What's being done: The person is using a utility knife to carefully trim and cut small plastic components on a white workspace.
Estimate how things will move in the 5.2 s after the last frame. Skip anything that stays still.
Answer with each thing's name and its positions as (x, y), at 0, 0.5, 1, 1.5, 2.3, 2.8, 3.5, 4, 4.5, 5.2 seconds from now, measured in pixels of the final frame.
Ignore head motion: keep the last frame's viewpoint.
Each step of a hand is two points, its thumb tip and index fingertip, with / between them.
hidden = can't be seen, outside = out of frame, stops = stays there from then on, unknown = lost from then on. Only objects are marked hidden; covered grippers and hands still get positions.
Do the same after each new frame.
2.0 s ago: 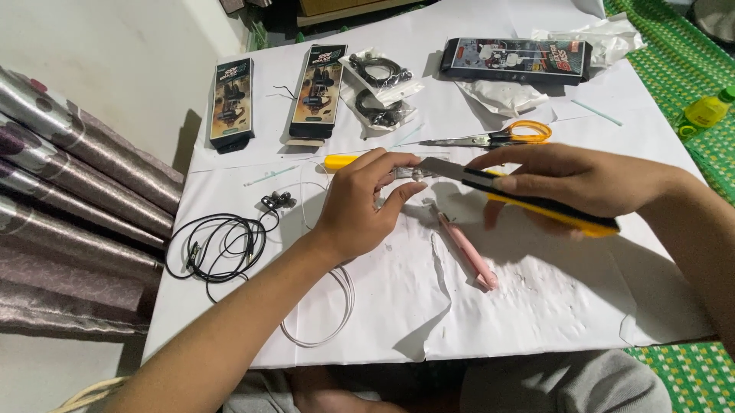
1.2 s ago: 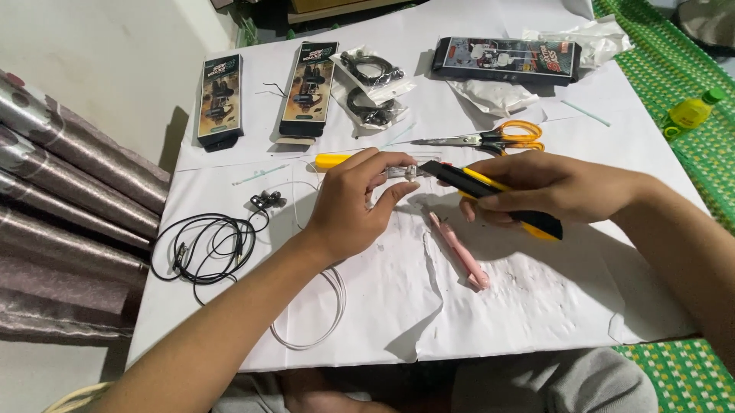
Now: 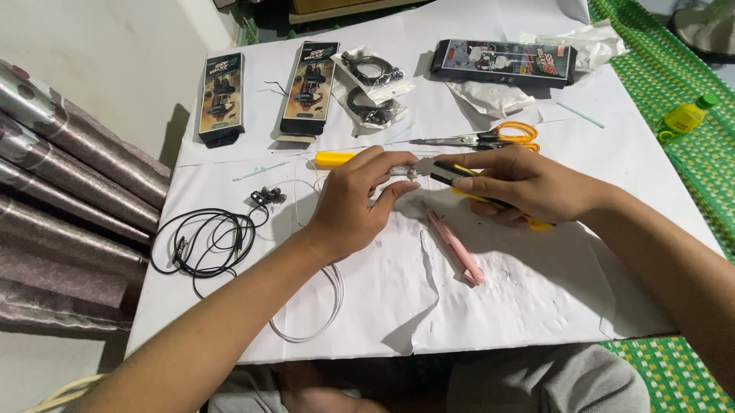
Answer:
black and yellow utility knife: (480, 192) (475, 189) (474, 188) (470, 180) (471, 164) (457, 167) (453, 172) (453, 172) (455, 170) (458, 170)
right hand: (465, 187)/(428, 164) (465, 180)/(432, 166) (461, 178)/(438, 182) (459, 174)/(449, 167) (465, 177)/(463, 146) (458, 180)/(454, 151) stops

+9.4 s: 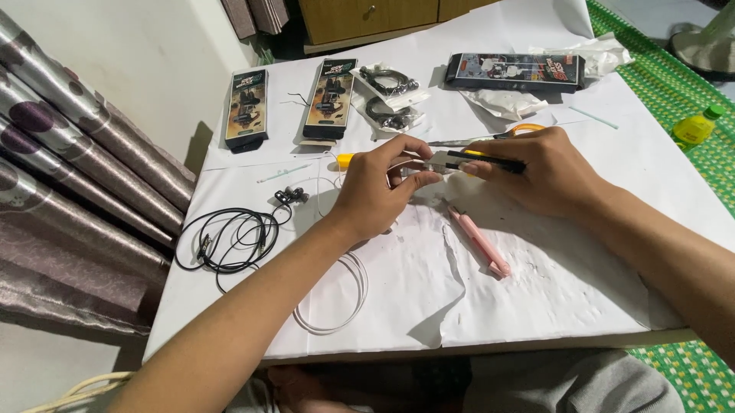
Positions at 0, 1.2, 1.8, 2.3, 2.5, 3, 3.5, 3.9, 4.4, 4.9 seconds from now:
black and yellow utility knife: (480, 159) (475, 158) (476, 156) (475, 156) (473, 156) (458, 147) (458, 146) (453, 147) (460, 136) (458, 135)
earbud with white cable: (420, 168) (421, 164) (424, 164) (423, 165) (421, 165) (411, 157) (412, 154) (415, 160) (428, 144) (420, 139)
left hand: (437, 175)/(432, 152) (435, 174)/(439, 145) (438, 175)/(439, 141) (436, 174)/(437, 142) (435, 173)/(435, 138) (429, 164)/(424, 145) (429, 160)/(423, 143) (434, 161)/(426, 148) (442, 144)/(436, 128) (440, 139)/(430, 125)
right hand: (474, 168)/(466, 149) (473, 166)/(466, 146) (469, 165)/(465, 145) (470, 165)/(464, 145) (470, 166)/(464, 146) (459, 153)/(470, 155) (460, 150)/(468, 145) (460, 154)/(468, 144) (461, 144)/(471, 140) (456, 146)/(466, 140)

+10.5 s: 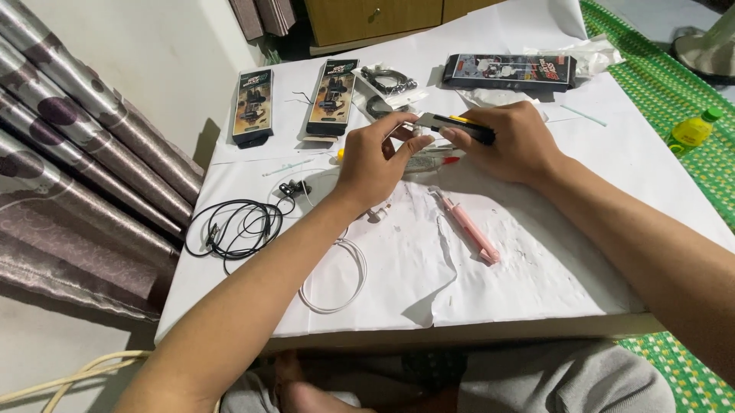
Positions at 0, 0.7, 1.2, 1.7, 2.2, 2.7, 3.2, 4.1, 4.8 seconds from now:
right hand: (450, 132)/(456, 129) (452, 130)/(460, 135) (450, 130)/(463, 137) stops

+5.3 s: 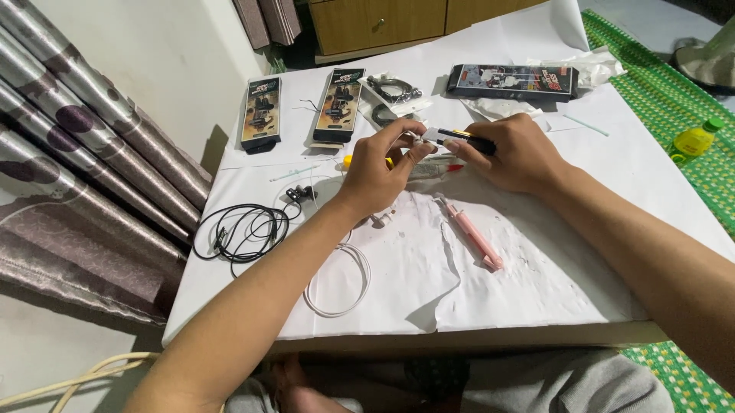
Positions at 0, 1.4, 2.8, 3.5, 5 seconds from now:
black and yellow utility knife: (463, 139) (466, 142) (452, 158) stops
earbud with white cable: (418, 140) (391, 128) (387, 218) (374, 210) hidden
left hand: (430, 150)/(427, 132) (394, 132)/(376, 134) (387, 229)/(388, 215) (375, 196)/(373, 206) (374, 200)/(372, 201)
right hand: (453, 142)/(467, 152) (457, 147)/(466, 149) (448, 168)/(461, 163) stops

